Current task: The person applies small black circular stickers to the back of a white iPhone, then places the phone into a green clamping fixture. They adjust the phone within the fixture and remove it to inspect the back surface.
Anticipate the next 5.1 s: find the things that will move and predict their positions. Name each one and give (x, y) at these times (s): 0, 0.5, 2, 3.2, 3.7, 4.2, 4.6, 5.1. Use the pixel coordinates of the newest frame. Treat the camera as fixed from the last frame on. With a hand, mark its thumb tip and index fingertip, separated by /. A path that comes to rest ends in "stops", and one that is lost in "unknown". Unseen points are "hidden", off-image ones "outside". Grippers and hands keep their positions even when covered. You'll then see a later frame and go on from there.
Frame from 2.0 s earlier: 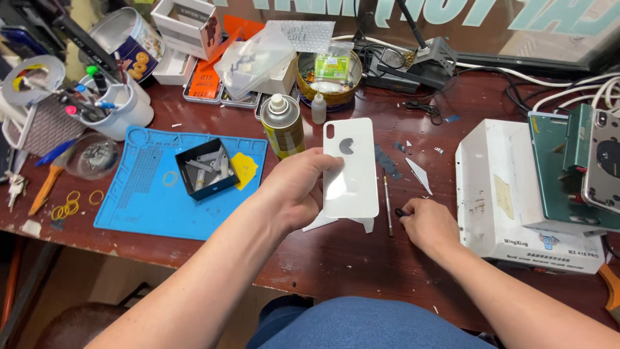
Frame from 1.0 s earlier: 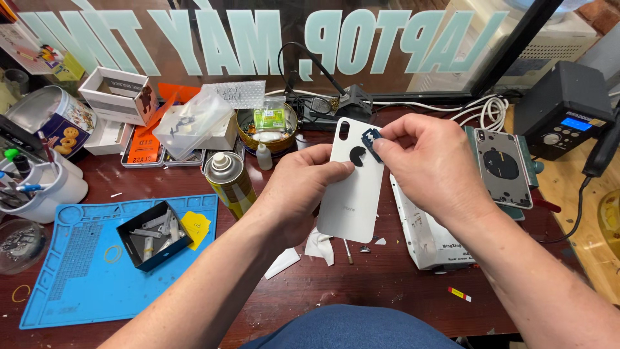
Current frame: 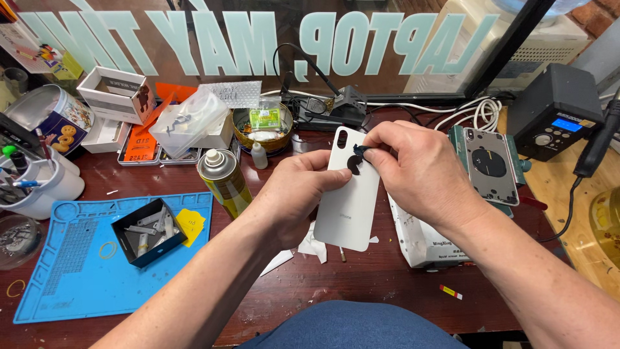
white iPhone back glass panel: (349, 189) (351, 182) (345, 184) (306, 203) (343, 182) stops
dark razor blade: (361, 151) (363, 143) (352, 147) (353, 241) stops
black circular sticker: (355, 164) (356, 156) (349, 160) (303, 182) (344, 163) (342, 164) stops
left hand: (348, 173)/(359, 166) (351, 165)/(359, 160) (346, 170)/(356, 159) (299, 194)/(306, 187) (342, 175)/(348, 165) (341, 172)/(349, 164) (335, 167)/(342, 161) (335, 164)/(342, 158)
right hand: (369, 152)/(370, 147) (370, 146)/(371, 141) (361, 152)/(360, 144) (356, 185)/(353, 176) (350, 161)/(353, 155) (351, 163)/(354, 159) stops

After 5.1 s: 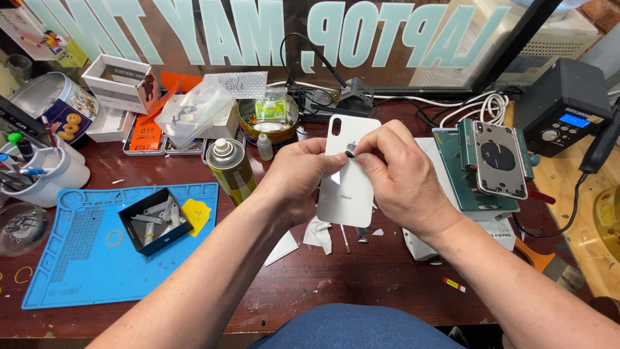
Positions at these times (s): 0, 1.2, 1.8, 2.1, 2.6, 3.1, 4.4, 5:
white iPhone back glass panel: (348, 172) (332, 166) (294, 168) (237, 184) (254, 218) (251, 211) (203, 200) (192, 192)
black circular sticker: (350, 154) (371, 153) hidden hidden hidden hidden hidden hidden
crumpled white tissue: (318, 235) (318, 235) (318, 235) (318, 235) (318, 235) (304, 233) (182, 146) (145, 145)
left hand: (345, 153)/(352, 148) (319, 156)/(329, 146) (282, 158)/(291, 156) (222, 168)/(252, 160) (220, 175)/(271, 182) (221, 176)/(267, 176) (165, 166)/(218, 163) (154, 158)/(205, 150)
right hand: (361, 155)/(362, 151) (381, 149)/(373, 156) (369, 210)/(378, 219) (360, 210)/(362, 212) (363, 209)/(373, 211) (328, 234)/(325, 216) (247, 130)/(240, 126) (236, 140)/(229, 135)

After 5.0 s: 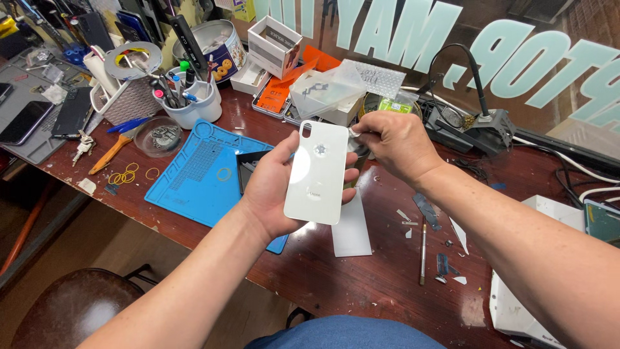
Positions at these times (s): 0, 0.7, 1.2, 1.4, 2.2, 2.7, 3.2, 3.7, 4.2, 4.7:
white iPhone back glass panel: (317, 173) (398, 178) (471, 208) (483, 212) (483, 219) (484, 217) (465, 210) (309, 155) (314, 156) (364, 170)
crumpled white tissue: (354, 132) (437, 158) (589, 203) (598, 237) (615, 244) outside outside (375, 136) (348, 124) (374, 144)
left hand: (299, 130)/(343, 139) (391, 116)/(439, 137) (472, 151)/(513, 190) (497, 151)/(540, 197) (490, 151)/(534, 197) (494, 158)/(533, 199) (465, 153)/(514, 188) (290, 118)/(327, 124) (287, 108)/(338, 117) (367, 169)/(382, 156)
right hand: (363, 138)/(359, 130) (409, 165)/(409, 159) (513, 189)/(502, 178) (518, 205)/(511, 193) (525, 214)/(520, 211) (537, 207)/(532, 200) (568, 167)/(569, 158) (373, 138)/(370, 126) (358, 140)/(356, 132) (382, 157)/(384, 152)

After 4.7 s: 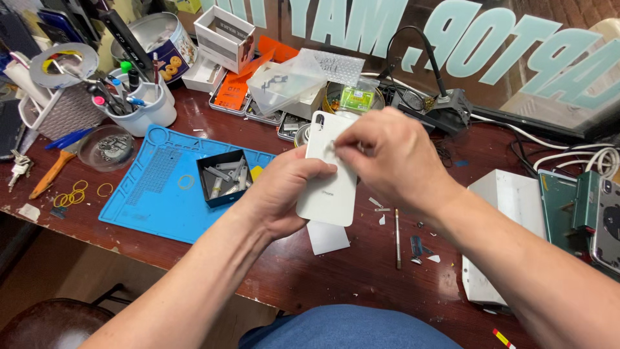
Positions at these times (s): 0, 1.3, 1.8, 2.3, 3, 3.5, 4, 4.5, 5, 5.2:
white iPhone back glass panel: (329, 169) (357, 170) (360, 197) (376, 190) (435, 196) (440, 196) (440, 191) (450, 183) stops
dark razor blade: (417, 246) (417, 246) (416, 244) (443, 191) (468, 164) (464, 169) (457, 172) (477, 153) (480, 143) (465, 157)
crumpled white tissue: (332, 149) (446, 218) (405, 236) stops
left hand: (333, 167)/(346, 152) (358, 177)/(370, 152) (361, 201)/(374, 177) (378, 189)/(393, 171) (441, 189)/(450, 176) (448, 188)/(456, 177) (450, 185)/(459, 170) (459, 177)/(469, 160) stops
right hand: (346, 153)/(347, 148) (429, 200)/(432, 195) (413, 253)/(426, 253) (440, 197)/(440, 196) (465, 168)/(466, 155) (467, 173)/(465, 167) (463, 180)/(458, 172) (476, 158)/(471, 151) (478, 149)/(473, 142) (470, 157)/(464, 150)

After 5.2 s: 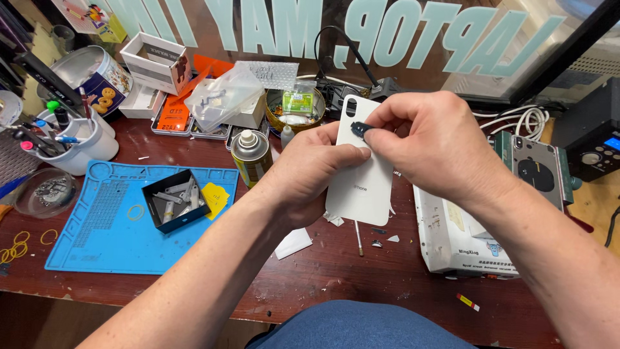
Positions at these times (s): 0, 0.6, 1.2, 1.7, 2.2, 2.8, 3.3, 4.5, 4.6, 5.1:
white iPhone back glass panel: (362, 160) (363, 156) (355, 149) (348, 140) (345, 140) (335, 126) (283, 154) (206, 150) (206, 150) (218, 146)
dark razor blade: (361, 130) (373, 125) (360, 159) (362, 154) (371, 154) (369, 142) (378, 209) hidden hidden hidden
crumpled white tissue: (334, 218) (334, 218) (334, 218) (334, 218) (334, 218) (334, 218) (334, 218) (218, 124) (243, 128) (223, 131)
left hand: (367, 152)/(378, 136) (333, 114)/(376, 122) (324, 108)/(364, 113) (315, 102)/(360, 106) (304, 94)/(359, 104) (307, 80)/(364, 94) (289, 158)/(294, 139) (167, 118)/(216, 120) (166, 121)/(218, 120) (180, 114)/(229, 117)
right hand: (374, 130)/(372, 125) (385, 130)/(384, 124) (369, 164)/(364, 157) (370, 158)/(370, 149) (373, 157)/(372, 154) (370, 147)/(368, 144) (382, 213)/(379, 203) (260, 121)/(257, 99) (281, 124)/(289, 106) (255, 133)/(249, 122)

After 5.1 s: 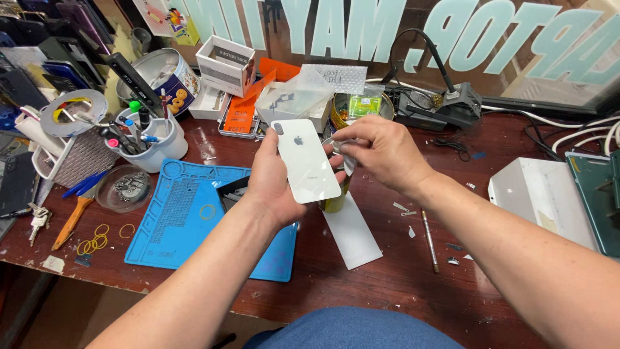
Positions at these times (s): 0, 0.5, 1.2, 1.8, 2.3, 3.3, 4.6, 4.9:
white iPhone back glass panel: (305, 161) (302, 158) (311, 188) (393, 182) (441, 181) (470, 193) (465, 186) (463, 192)
crumpled white tissue: (347, 155) (348, 158) (349, 163) (457, 205) (501, 226) (524, 233) (504, 202) (505, 237)
left hand: (271, 128)/(317, 131) (263, 126)/(319, 126) (265, 153)/(324, 148) (353, 139)/(410, 140) (407, 133)/(471, 137) (447, 139)/(513, 154) (440, 138)/(501, 151) (442, 139)/(505, 154)
right hand: (344, 149)/(338, 137) (342, 149)/(337, 139) (342, 150)/(339, 145) (411, 197)/(414, 191) (466, 213)/(473, 208) (503, 219)/(487, 206) (505, 208)/(493, 200) (500, 224)/(490, 217)

